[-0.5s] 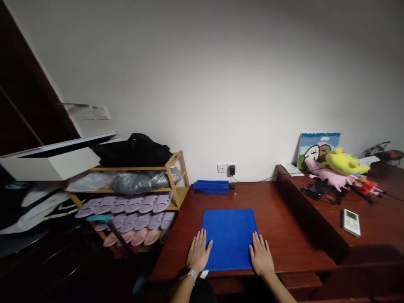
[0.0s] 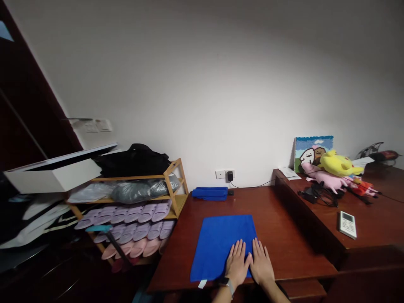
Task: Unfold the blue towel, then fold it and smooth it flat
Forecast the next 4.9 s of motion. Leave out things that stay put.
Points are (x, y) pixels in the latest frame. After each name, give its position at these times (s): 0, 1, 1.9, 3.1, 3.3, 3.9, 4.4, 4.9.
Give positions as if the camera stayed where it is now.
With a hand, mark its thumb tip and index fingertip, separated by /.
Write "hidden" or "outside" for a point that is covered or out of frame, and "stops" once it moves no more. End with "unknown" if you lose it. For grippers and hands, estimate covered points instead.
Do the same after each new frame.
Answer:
left hand: (248, 255)/(246, 241) (207, 258)/(204, 243) (205, 267)/(201, 251) (221, 242)/(216, 232) (212, 242)/(206, 232) (212, 242)/(206, 232) (203, 236)/(193, 233) (241, 230)/(235, 221)
right hand: (249, 254)/(253, 241) (253, 266)/(253, 251) (251, 255)/(252, 242) (248, 242)/(251, 231) (248, 243)/(252, 232) (246, 228)/(249, 220) stops

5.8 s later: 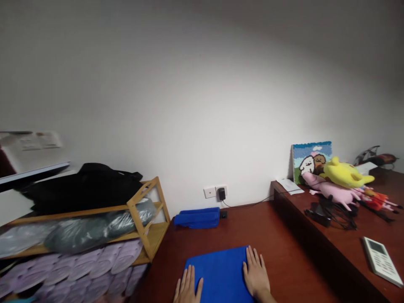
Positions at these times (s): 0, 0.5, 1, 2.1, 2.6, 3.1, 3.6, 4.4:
left hand: (199, 284)/(193, 268) (246, 265)/(242, 252) outside/(170, 287) (176, 297)/(176, 283) outside/(236, 293) outside outside outside
right hand: (244, 263)/(248, 249) (245, 263)/(245, 250) (246, 264)/(249, 250) outside/(256, 281) outside/(254, 281) outside/(256, 287) outside outside

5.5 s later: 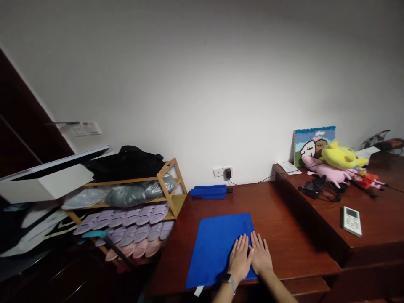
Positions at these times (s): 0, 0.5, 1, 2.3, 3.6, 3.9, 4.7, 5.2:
blue towel: (223, 247) (223, 247) (223, 247) (223, 247) (223, 247) (223, 247) (236, 236) (252, 217)
left hand: (251, 251)/(247, 237) (210, 252)/(203, 241) (213, 253)/(205, 241) (213, 236)/(206, 227) (212, 227)/(206, 219) (211, 226)/(206, 219) (189, 236)/(189, 228) (189, 236)/(188, 228)
right hand: (250, 247)/(250, 235) (250, 248)/(253, 236) (247, 233)/(251, 224) (245, 227)/(249, 218) (246, 222)/(249, 214) (246, 225)/(249, 216) (241, 237)/(244, 225) (252, 224)/(254, 214)

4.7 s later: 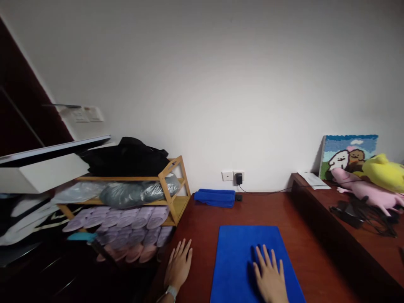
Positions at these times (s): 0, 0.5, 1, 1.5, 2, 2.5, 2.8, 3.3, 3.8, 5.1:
blue towel: (251, 263) (270, 238) (275, 223) (278, 212) (283, 213) stops
blue towel: (215, 197) (215, 197) (215, 197) (215, 197) (215, 197) (214, 197) (208, 201) (214, 206) (241, 259) hidden
left hand: (191, 250)/(190, 239) (190, 250)/(189, 239) (190, 250)/(189, 239) (191, 251)/(189, 240) (190, 252)/(190, 241) (190, 254)/(190, 242) (189, 255)/(190, 242) (188, 254)/(190, 242) (189, 253)/(190, 242) outside/(280, 297)
right hand: (254, 261)/(257, 245) (267, 245)/(270, 232) (266, 239)/(270, 227) (270, 223)/(272, 213) (238, 215)/(235, 208) (226, 203)/(226, 204) (221, 196)/(225, 197) (217, 169)/(218, 170) (292, 221)/(291, 217) unknown

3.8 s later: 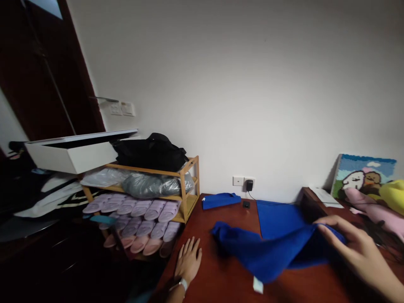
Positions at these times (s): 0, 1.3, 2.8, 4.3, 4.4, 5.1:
blue towel: (273, 251) hidden (249, 275) (257, 273) (254, 277) (255, 286)
left hand: (199, 248)/(199, 237) outside/(320, 279) (178, 278)/(182, 270) (179, 293)/(178, 288) (178, 298)/(177, 295) outside
right hand: (318, 226)/(314, 223) outside outside outside outside outside

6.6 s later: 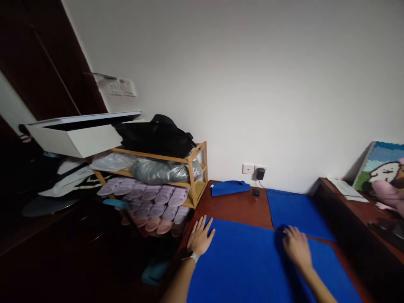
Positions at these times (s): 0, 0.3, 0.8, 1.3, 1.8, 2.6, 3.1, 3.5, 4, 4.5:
right hand: (284, 240)/(284, 230) (232, 235)/(234, 222) (319, 251)/(322, 240) (314, 247)/(316, 238) (237, 238)/(238, 226) (326, 253)/(323, 240) (228, 236)/(230, 222) (309, 249)/(311, 239) (321, 252)/(323, 241) (226, 272)/(227, 251)

